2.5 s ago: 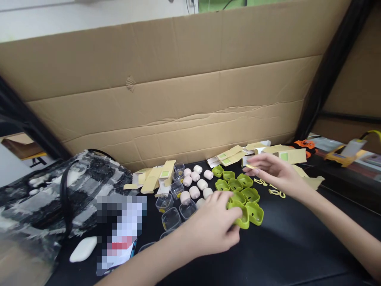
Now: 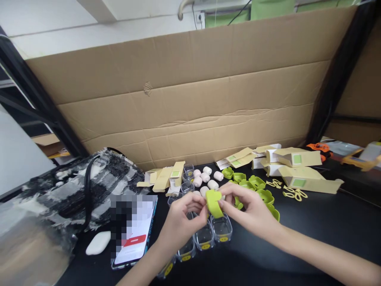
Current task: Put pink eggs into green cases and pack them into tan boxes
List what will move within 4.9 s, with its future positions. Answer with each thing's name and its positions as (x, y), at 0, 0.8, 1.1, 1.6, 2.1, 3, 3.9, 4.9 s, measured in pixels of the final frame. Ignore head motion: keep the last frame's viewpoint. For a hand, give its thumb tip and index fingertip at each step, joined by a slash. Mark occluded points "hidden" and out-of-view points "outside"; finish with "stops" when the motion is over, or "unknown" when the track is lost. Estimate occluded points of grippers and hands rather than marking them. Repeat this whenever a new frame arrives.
green case lid: (214, 203) (197, 186) (182, 181) (191, 194) (189, 200) (198, 211) (215, 185) (227, 230)
pale pink egg: (207, 170) (207, 170) (207, 170) (201, 162) (193, 194) (200, 206) (208, 189) hidden
clear plastic case base: (221, 228) (221, 228) (221, 228) (221, 228) (221, 228) (221, 228) (219, 227) (222, 236)
small yellow loop strap: hidden (195, 186) (179, 182) (185, 194) hidden hidden hidden (226, 224)
left hand: (212, 212)/(207, 208) (191, 181)/(202, 183) (177, 177)/(188, 177) (185, 181)/(198, 186) (189, 187)/(200, 187) (188, 192)/(203, 191) (213, 219)/(214, 203) (242, 260)/(222, 226)
right hand: (221, 201)/(217, 200) (199, 200)/(189, 174) (198, 162)/(196, 158) (198, 165)/(196, 158) (196, 201)/(185, 189) (194, 210)/(179, 204) (213, 201)/(216, 181) (233, 248)/(227, 229)

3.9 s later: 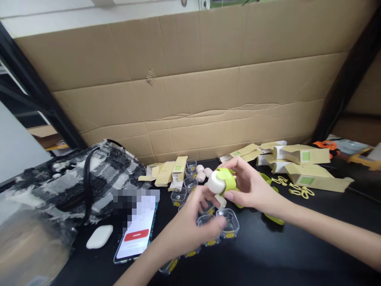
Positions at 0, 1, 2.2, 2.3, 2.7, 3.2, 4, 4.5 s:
green case lid: (226, 180) (237, 227) (236, 217) (236, 217) (236, 217) hidden hidden hidden
clear plastic case base: (227, 223) (229, 232) (237, 227) (237, 227) (237, 227) hidden hidden hidden
tan box with green label: (243, 151) (243, 151) (238, 152) (234, 143) (238, 174) (215, 195) (212, 195) (215, 198)
small yellow loop strap: hidden (237, 220) (236, 213) (236, 213) (236, 213) hidden hidden hidden
left hand: (225, 216)/(223, 198) (251, 257)/(228, 222) (204, 203)/(211, 205) (208, 199)/(213, 196) (200, 171)/(216, 180) (206, 179)/(230, 180) (205, 187)/(194, 173) (213, 194)/(207, 179)
right hand: (223, 197)/(225, 176) (241, 244)/(234, 225) (239, 147)/(240, 145) (246, 144)/(244, 144) (260, 169)/(243, 170) (228, 215)/(218, 180) (231, 231)/(213, 233) (237, 224)/(224, 223)

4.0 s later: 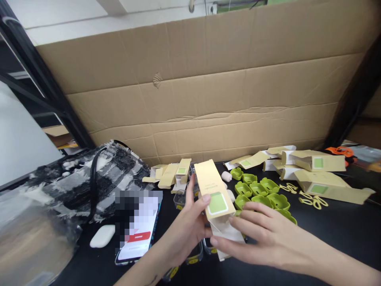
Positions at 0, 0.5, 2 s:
tan box with green label: (215, 200) (218, 205) (281, 278)
left hand: (209, 192)/(198, 176) (216, 199)/(211, 183) outside/(238, 253)
right hand: (235, 240)/(216, 240) (241, 233)/(228, 232) (258, 234)/(251, 206)

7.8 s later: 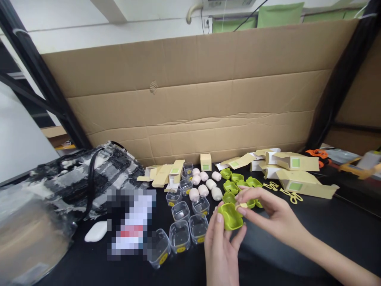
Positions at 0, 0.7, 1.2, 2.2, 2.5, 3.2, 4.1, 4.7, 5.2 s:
green case lid: (230, 216) (232, 225) (234, 226) (252, 230) (255, 235) (240, 240) (236, 243) (221, 236) (232, 241)
pale pink egg: (220, 212) (220, 212) (220, 212) (220, 212) (220, 212) (220, 212) (220, 213) (227, 232) (233, 236)
small yellow loop strap: (243, 206) (233, 223) hidden hidden hidden (238, 236) (232, 238) hidden hidden
left hand: (220, 213)/(221, 206) (222, 217)/(226, 215) (225, 219)/(227, 213) (253, 236)/(249, 236) (256, 245)/(246, 246) (237, 237)/(237, 220) (224, 233)/(232, 225) (216, 222)/(221, 220) (222, 226)/(227, 223)
right hand: (240, 213)/(240, 210) (234, 224)/(238, 228) (240, 223)/(235, 231) (251, 226)/(254, 232) (256, 260)/(252, 211) (250, 249)/(236, 224) (219, 219)/(216, 210) (232, 239)/(218, 226) (236, 241)/(217, 231)

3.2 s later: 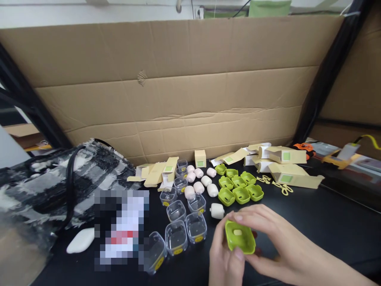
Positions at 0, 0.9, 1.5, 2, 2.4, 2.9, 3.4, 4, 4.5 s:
green case lid: (240, 238) (235, 240) (219, 234) (231, 239) (231, 241) (232, 245) (240, 229) (243, 204) (250, 205)
pale pink egg: (217, 211) (217, 210) (226, 230) (231, 233) (232, 242) (232, 242) (239, 222) (237, 202) (244, 206)
clear plastic case base: (196, 227) (196, 227) (196, 227) (196, 227) (196, 227) (196, 227) (196, 227) (217, 233) (230, 241)
left hand: (237, 235)/(235, 216) (223, 232)/(230, 222) (213, 220)/(219, 217) (220, 223)/(224, 220) (223, 232)/(226, 215) (220, 228)/(233, 216) (225, 245)/(217, 216) (223, 243)/(229, 245) (236, 254)/(223, 223)
right hand: (250, 245)/(236, 222) (216, 215)/(212, 207) (231, 237)/(217, 225) (235, 238)/(216, 229) (235, 246)/(219, 244) (234, 255)/(218, 248) (245, 248)/(229, 214) (240, 210)/(227, 193) (239, 209)/(233, 203)

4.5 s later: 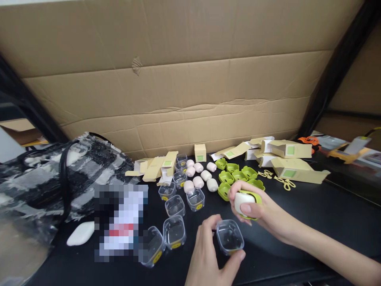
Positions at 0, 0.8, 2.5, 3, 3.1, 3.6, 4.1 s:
green case lid: (251, 203) (227, 227) (219, 209) (219, 209) (219, 209) hidden hidden
clear plastic case base: (229, 237) (222, 241) (219, 219) (219, 219) (219, 219) hidden hidden
tan box with green label: (169, 164) (169, 164) (167, 165) (165, 148) (163, 144) (214, 189) (206, 185)
small yellow loop strap: hidden (227, 219) (220, 205) (220, 205) hidden hidden hidden
left hand: (235, 251)/(222, 219) (230, 243)/(207, 213) (168, 152)/(164, 148) (163, 138)/(159, 136) (161, 130)/(158, 129) (202, 181)/(204, 163) (216, 210)/(195, 165)
right hand: (239, 207)/(233, 200) (223, 266)/(214, 222) (225, 221)/(212, 204) (226, 222)/(215, 197) (225, 215)/(214, 187) (222, 240)/(214, 198) (225, 243)/(215, 229)

